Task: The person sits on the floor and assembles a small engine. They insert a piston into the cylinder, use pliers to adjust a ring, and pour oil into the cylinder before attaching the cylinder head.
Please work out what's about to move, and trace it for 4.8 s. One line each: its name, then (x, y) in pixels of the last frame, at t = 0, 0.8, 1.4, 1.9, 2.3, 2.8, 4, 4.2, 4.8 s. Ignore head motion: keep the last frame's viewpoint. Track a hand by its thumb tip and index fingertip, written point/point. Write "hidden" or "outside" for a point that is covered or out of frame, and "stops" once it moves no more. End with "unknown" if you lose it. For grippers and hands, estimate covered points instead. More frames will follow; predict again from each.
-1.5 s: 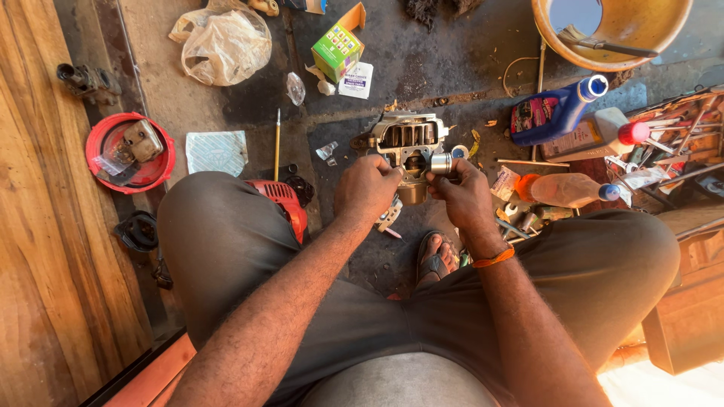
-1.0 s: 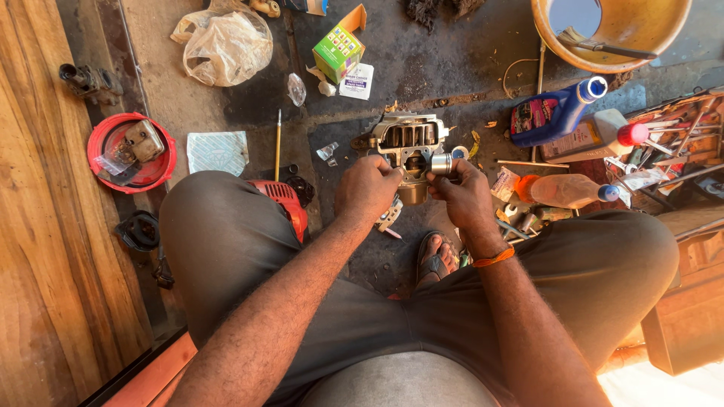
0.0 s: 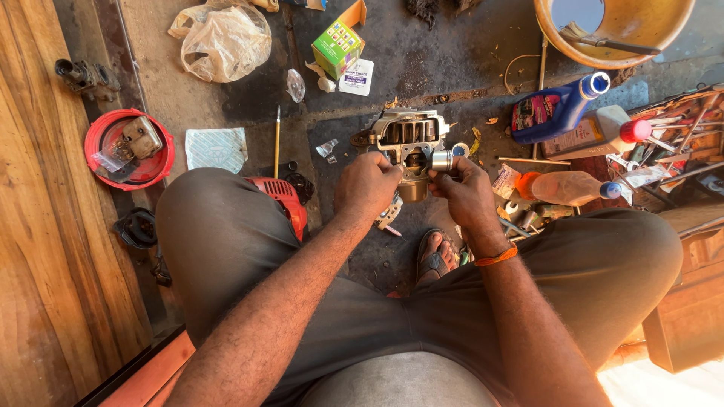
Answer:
finned metal engine cylinder: (388, 211) (388, 211) (384, 211) (364, 202) (352, 184) (346, 181) (222, 405) outside hidden
grey oil bottle: (587, 133) (587, 133) (587, 133) (587, 133) (587, 133) (607, 130) (360, 271) (350, 248) (367, 240)
red bottle cap: (636, 131) (636, 131) (636, 131) (636, 131) (636, 131) (680, 120) (469, 304) (456, 254) (478, 291)
left hand: (401, 172)/(391, 181) (401, 174)/(390, 181) (400, 170)/(388, 176) (370, 148)/(375, 159) (343, 113)/(361, 132) (335, 117)/(345, 127) (335, 403)/(329, 287) (312, 396)/(305, 283) (304, 381)/(305, 280)
right hand: (433, 173)/(433, 169) (438, 174)/(435, 168) (441, 175)/(442, 167) (539, 190)/(556, 165) (683, 126)/(702, 126) (659, 114)/(694, 122) outside (497, 376)/(476, 275) outside/(472, 383)

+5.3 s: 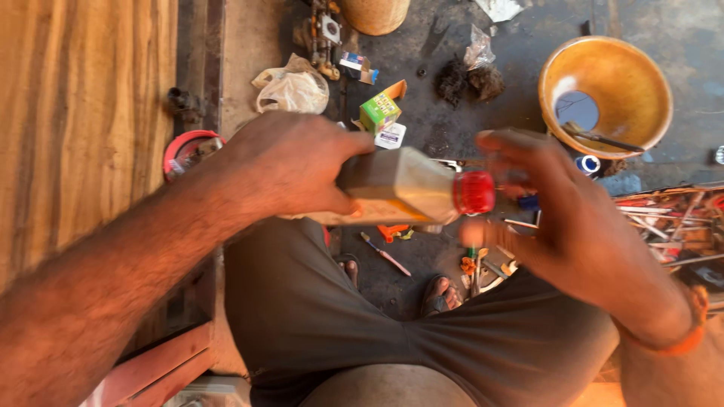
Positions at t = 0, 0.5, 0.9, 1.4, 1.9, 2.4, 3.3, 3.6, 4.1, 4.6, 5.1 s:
finned metal engine cylinder: hidden hidden hidden (303, 65) (321, 55) (317, 57) (299, 57) (286, 59) (333, 116) (354, 141) (358, 158)
grey oil bottle: (390, 189) (382, 126) (420, 123) (431, 127) (438, 132) (443, 135) (436, 130) (423, 124) (372, 92) (351, 84) (360, 102)
red bottle cap: (474, 193) (565, 144) (492, 161) (480, 170) (472, 175) (467, 175) (455, 169) (451, 164) (478, 134) (541, 148) (542, 163)
left hand: (351, 214)/(363, 156) (355, 153)/(355, 101) (378, 141)/(389, 85) (388, 133)/(408, 86) (384, 114)/(403, 93) (377, 118)/(400, 88) (361, 113)/(380, 90) (355, 110)/(372, 84) (350, 125)/(345, 76) (358, 107)/(331, 88) (361, 131)/(337, 106)
right hand: (471, 235)/(488, 146) (565, 140)/(566, 114) (487, 178)/(495, 141) (483, 191)/(485, 154) (477, 197)/(478, 160) (474, 196)/(472, 159) (460, 191)/(458, 155) (453, 184)/(451, 150) (478, 152)/(483, 114) (535, 154)/(544, 123) (533, 166)/(543, 138)

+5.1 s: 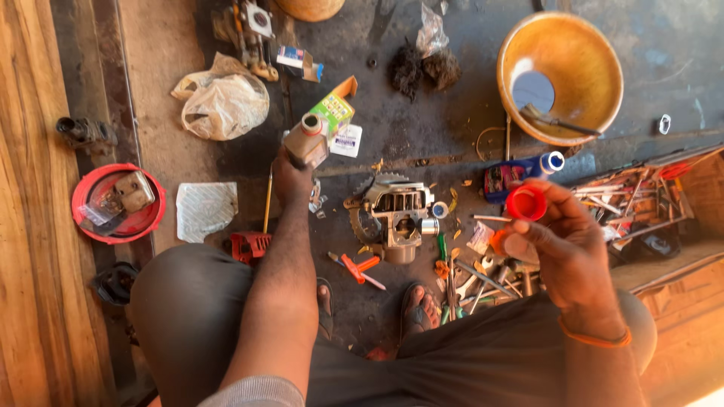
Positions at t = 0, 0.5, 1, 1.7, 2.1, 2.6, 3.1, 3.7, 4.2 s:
finned metal engine cylinder: (315, 190) (287, 175) (218, 193) (251, 194) (262, 194) (266, 198) (281, 197) (291, 198) (294, 203)
red bottle cap: (526, 203) (445, 231) (422, 249) (408, 247) (411, 247) (424, 245) (443, 249) (450, 253) (464, 249)
left hand: (313, 158)/(280, 132) (251, 152)/(229, 167) (163, 159)/(203, 149) (189, 167)/(235, 157) (197, 167)/(239, 163) (205, 166)/(245, 166) (223, 164)/(262, 165) (236, 163)/(273, 166) (239, 164)/(296, 165)
right hand: (523, 224)/(530, 186) (440, 253)/(446, 216) (419, 267)/(420, 232) (407, 267)/(406, 230) (408, 266)/(409, 231) (418, 265)/(424, 229) (439, 269)/(442, 231) (447, 273)/(450, 235) (456, 270)/(467, 233)

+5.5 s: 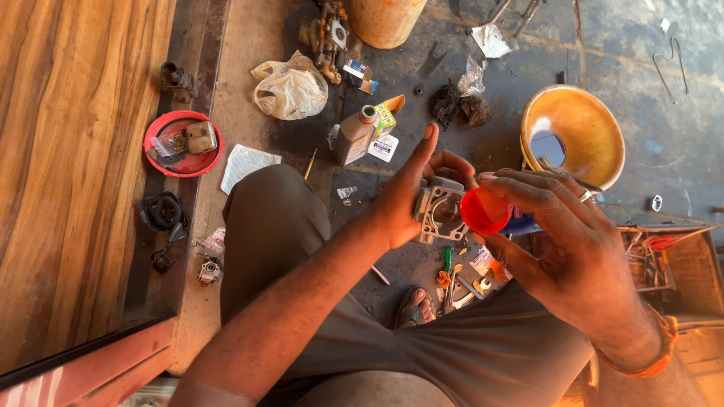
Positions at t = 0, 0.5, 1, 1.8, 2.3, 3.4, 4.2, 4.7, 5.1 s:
finned metal engine cylinder: (441, 211) (448, 227) (464, 215) (377, 157) (406, 172) (525, 250) (456, 220) (412, 245) (401, 221)
red bottle cap: (485, 210) (473, 198) (526, 201) (534, 359) (523, 328) hidden hidden hidden hidden
left hand: (426, 128)/(466, 172) (419, 157)/(479, 212) (459, 130)/(493, 169) (397, 126)/(398, 125) (417, 135)/(416, 142) (566, 262)/(554, 224) (491, 200)/(453, 197) (464, 204)/(430, 247) (423, 165)/(418, 221)
right hand: (486, 239)/(493, 180) (473, 225)/(476, 168) (513, 236)/(540, 174) (527, 356)/(545, 355) (513, 323)/(532, 326) (513, 353)/(483, 309) (455, 285)/(449, 238) (471, 258)/(465, 208) (491, 288)/(451, 246)

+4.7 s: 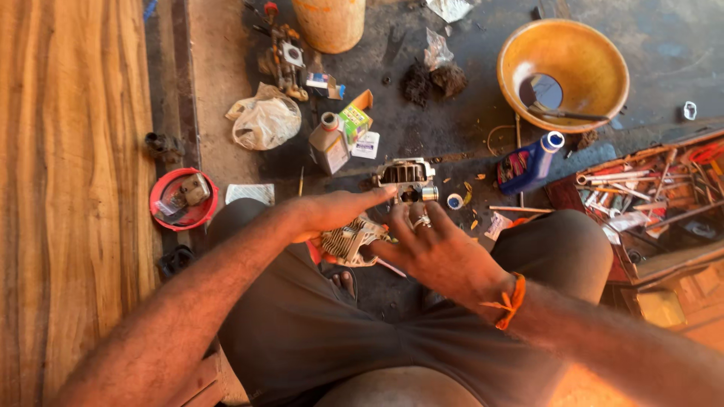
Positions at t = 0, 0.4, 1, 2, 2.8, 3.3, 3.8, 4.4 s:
finned metal engine cylinder: (352, 241) (329, 222) (356, 226) (354, 251) (371, 223) (362, 185) (359, 181) (352, 180)
left hand: (388, 188)/(375, 237) (334, 163)/(349, 216) (363, 172)/(368, 209) (355, 186)/(371, 228) (364, 184)/(381, 204) (368, 150)/(362, 169) (354, 144)/(358, 163) (346, 146)/(348, 166)
right hand: (391, 240)/(363, 195) (400, 267)/(366, 235) (374, 261)/(354, 218) (402, 266)/(367, 241) (385, 300)/(360, 244) (455, 215)/(455, 180) (429, 222)/(424, 177) (434, 206)/(428, 203)

